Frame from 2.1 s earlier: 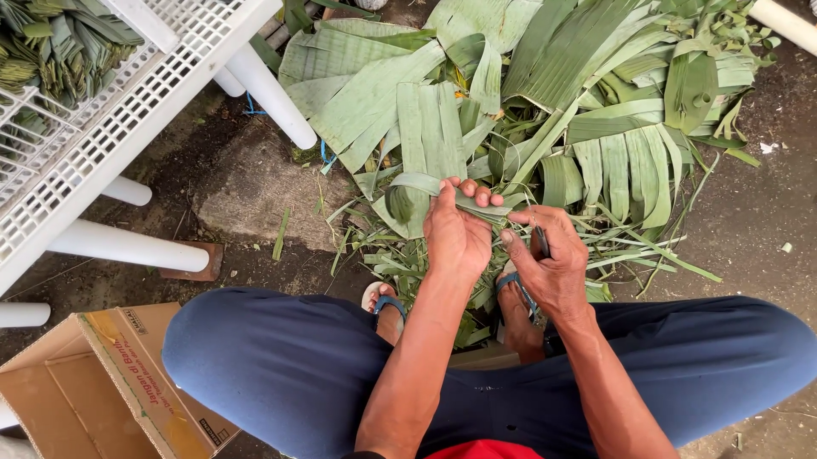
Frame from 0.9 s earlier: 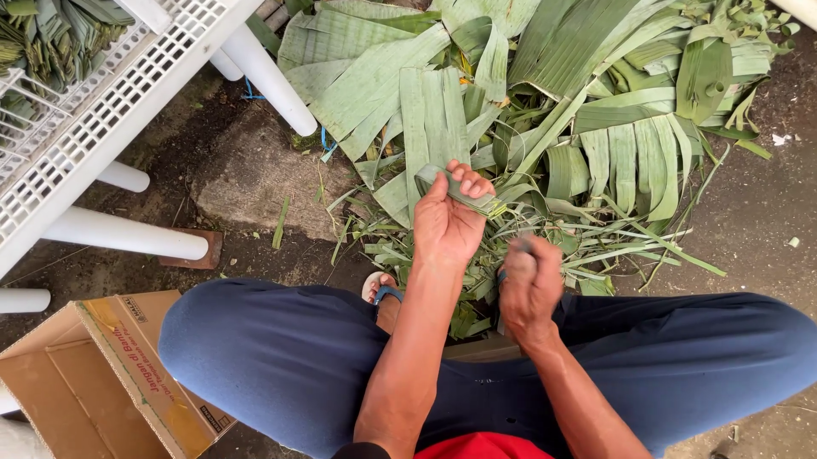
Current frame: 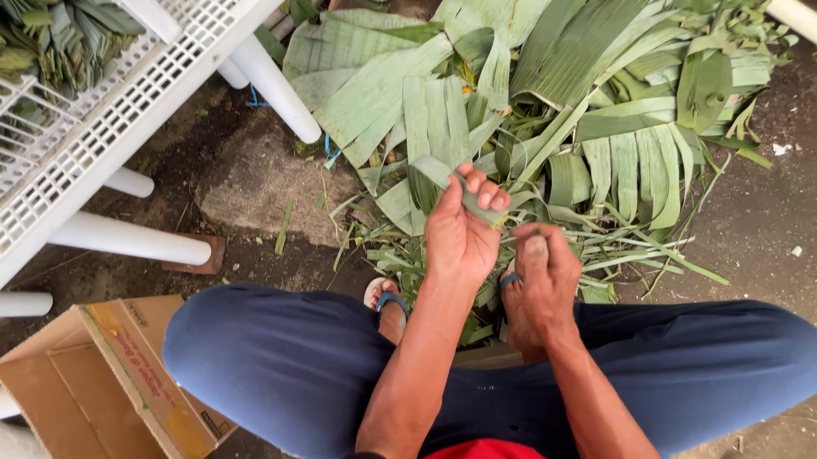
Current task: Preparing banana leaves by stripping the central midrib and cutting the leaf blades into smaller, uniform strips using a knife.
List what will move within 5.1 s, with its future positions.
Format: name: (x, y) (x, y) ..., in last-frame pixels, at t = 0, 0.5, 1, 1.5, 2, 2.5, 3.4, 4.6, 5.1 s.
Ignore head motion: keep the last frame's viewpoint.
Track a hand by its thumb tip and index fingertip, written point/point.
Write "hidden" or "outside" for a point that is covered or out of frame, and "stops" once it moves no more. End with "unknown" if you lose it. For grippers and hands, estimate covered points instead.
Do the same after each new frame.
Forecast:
small black-handled knife: (534, 233) (592, 188) (566, 216) (542, 210) (549, 214) (554, 228) (563, 239) (532, 219) (542, 224)
bundle of long banana leaf strips: (444, 177) (468, 165) (468, 170) stops
left hand: (454, 176)/(466, 167) (506, 197)/(508, 157) (493, 189)/(500, 156) (486, 187)/(496, 152) (485, 189)/(495, 153) (483, 189)/(492, 153) (486, 190)/(494, 153) (479, 189)/(489, 153) (479, 192)/(489, 156)
right hand: (528, 239)/(512, 236) (553, 206)/(549, 214) (587, 227)/(547, 212) (550, 233)/(537, 225) (550, 236)/(540, 228) (548, 239)/(534, 227) (551, 246)/(537, 230) (557, 238)/(536, 231) (543, 235)/(532, 232)

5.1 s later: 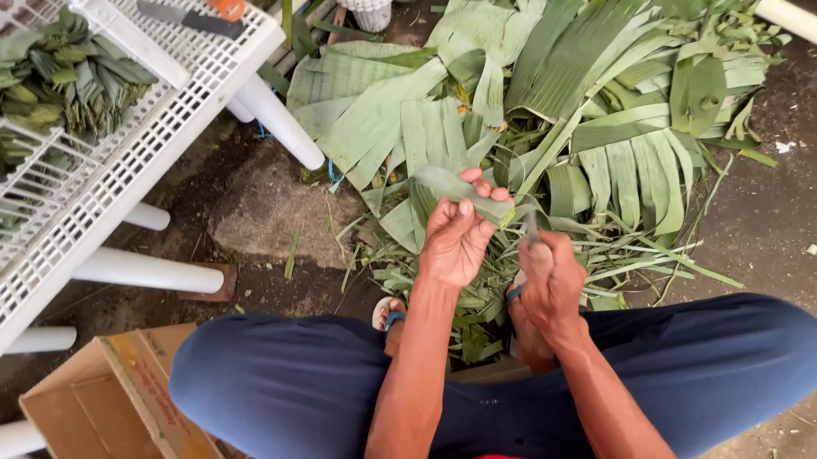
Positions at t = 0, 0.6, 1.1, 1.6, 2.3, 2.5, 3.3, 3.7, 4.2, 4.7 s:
small black-handled knife: (532, 232) (558, 219) (543, 221) (499, 249) (520, 215) (546, 158) (508, 213) (498, 232) (525, 201) (535, 196)
bundle of long banana leaf strips: (452, 186) (459, 189) (459, 189) (435, 189) (486, 241) (503, 195) (442, 189) (430, 197) (488, 177) (507, 187)
left hand: (468, 204)/(476, 169) (485, 219)/(491, 184) (467, 201)/(478, 178) (447, 200)/(458, 196) (471, 268)/(478, 270) (466, 232)/(475, 241) (436, 222)/(442, 227) (432, 200)/(441, 206) (482, 193)/(499, 199) (502, 181)/(523, 194)
right hand: (534, 243)/(524, 241) (540, 222)/(518, 246) (506, 234)/(507, 237) (471, 258)/(470, 264) (483, 218)/(495, 221) (499, 168)/(526, 158) (507, 224)/(501, 225) (499, 212)/(470, 219) (532, 192)/(502, 176) (545, 192)/(523, 172)

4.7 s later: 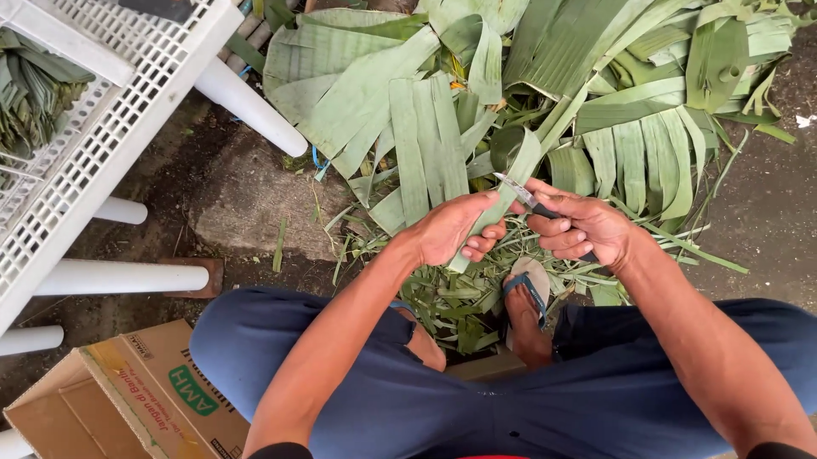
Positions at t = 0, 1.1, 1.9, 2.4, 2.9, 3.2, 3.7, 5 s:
small black-handled knife: (534, 205) (524, 214) (567, 148) (532, 159) (510, 161) (511, 158) (513, 157) hidden
bundle of long banana leaf strips: (503, 198) (491, 210) (524, 152) (485, 175) (464, 171) (467, 169) (473, 167) (559, 125)
left hand: (497, 193)/(520, 204) (483, 209)/(508, 215) (457, 118)/(547, 152) (408, 140)/(512, 160) (389, 145)/(487, 157) (396, 140)/(493, 153) (404, 137)/(498, 152) (440, 141)/(506, 175)
right hand: (545, 200)/(521, 179) (536, 209)/(510, 186) (577, 148)/(542, 114) (541, 155)/(504, 126) (521, 156)/(482, 131) (521, 154)/(483, 126) (525, 153)/(490, 125) (527, 175)/(509, 165)

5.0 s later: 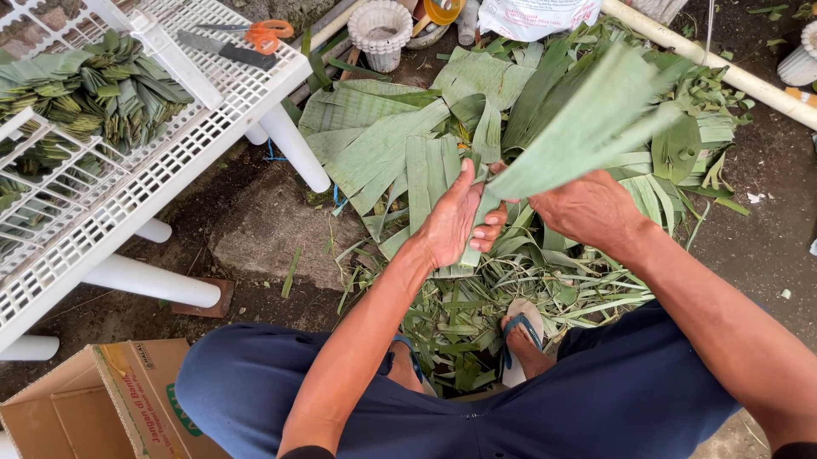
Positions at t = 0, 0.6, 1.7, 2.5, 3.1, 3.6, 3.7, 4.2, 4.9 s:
small black-handled knife: hidden (497, 171) (532, 186) (534, 189) (686, 99) (671, 97) (670, 97) (630, 106) (569, 115)
bundle of long banana leaf strips: (555, 153) (468, 261) (452, 271) (517, 226) (633, 129) (630, 116) (625, 114) (583, 132) (535, 151)
short stack of banana leaf pieces: hidden hidden hidden hidden (464, 126) (213, 16) outside hidden hidden
left hand: (466, 159)/(514, 193) (500, 191)/(510, 200) (512, 219)/(511, 237) (503, 128)/(525, 139) (477, 115)/(489, 109) (212, 14)/(228, 3) (131, 7)/outside outside (243, 33)/(264, 30)
right hand: (531, 190)/(516, 184) (538, 200)/(497, 167) (578, 177)/(574, 189) (516, 215)/(516, 216) (634, 117)/(653, 121) (639, 93)/(660, 101) (636, 93)/(660, 94) (585, 128)/(605, 126) (532, 139)/(540, 137)

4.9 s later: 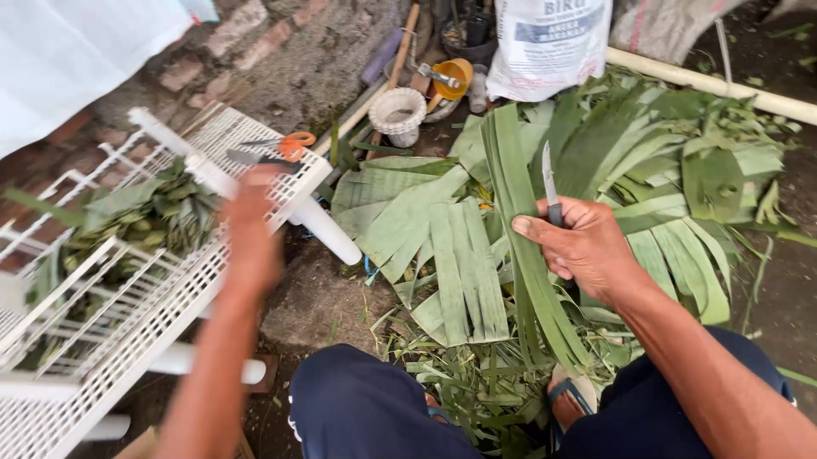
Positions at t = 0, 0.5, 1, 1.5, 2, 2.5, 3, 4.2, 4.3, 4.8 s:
small black-handled knife: (553, 201) (494, 217) (514, 218) (496, 224) (493, 226) (506, 231) (557, 206) (517, 353) (516, 352) (562, 296)
bundle of long banana leaf strips: (526, 236) (486, 258) (467, 253) (480, 243) (481, 243) (495, 266) (489, 246) (442, 272) (437, 264) (453, 237)
left hand: (260, 174)/(280, 165) (448, 173)/(464, 165) (442, 189)/(460, 189) (478, 226)/(483, 223) (481, 230)/(487, 228) (500, 253)/(508, 260) (435, 229)/(426, 208) (449, 287)/(467, 276) (449, 284)/(466, 276) (460, 254)/(480, 253)
right hand: (521, 226)/(529, 223) (479, 244)/(495, 254) (500, 243)/(497, 237) (507, 234)/(498, 229) (508, 237)/(493, 232) (499, 252)/(493, 242) (537, 226)/(538, 222) (491, 345)/(486, 356) (490, 343)/(486, 353) (547, 297)/(531, 297)

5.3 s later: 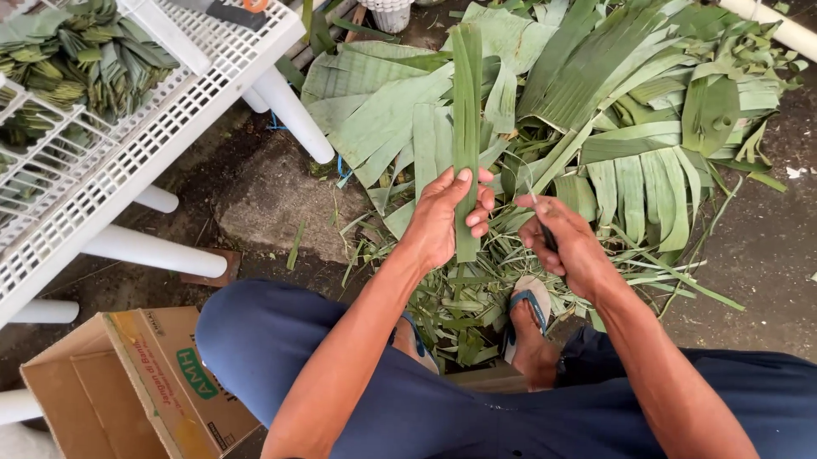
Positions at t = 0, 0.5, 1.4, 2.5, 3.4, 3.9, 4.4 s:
small black-handled knife: (541, 219) (527, 214) (551, 213) (547, 208) (549, 207) (553, 202) (558, 199)
bundle of long banana leaf strips: (466, 140) (504, 161) (542, 182) (542, 173) (543, 170) (549, 167) (553, 164)
left hand: (469, 174)/(491, 175) (488, 197)/(506, 204) (501, 199)/(529, 220) (506, 197)/(514, 201) (503, 188)/(533, 214) (499, 180)/(542, 204) (507, 182)/(548, 203)
right hand: (545, 205)/(521, 203) (535, 210)/(501, 193) (558, 210)/(529, 189) (557, 206)/(531, 187) (561, 207)/(536, 185) (563, 207)/(555, 194) (565, 203)/(560, 194)

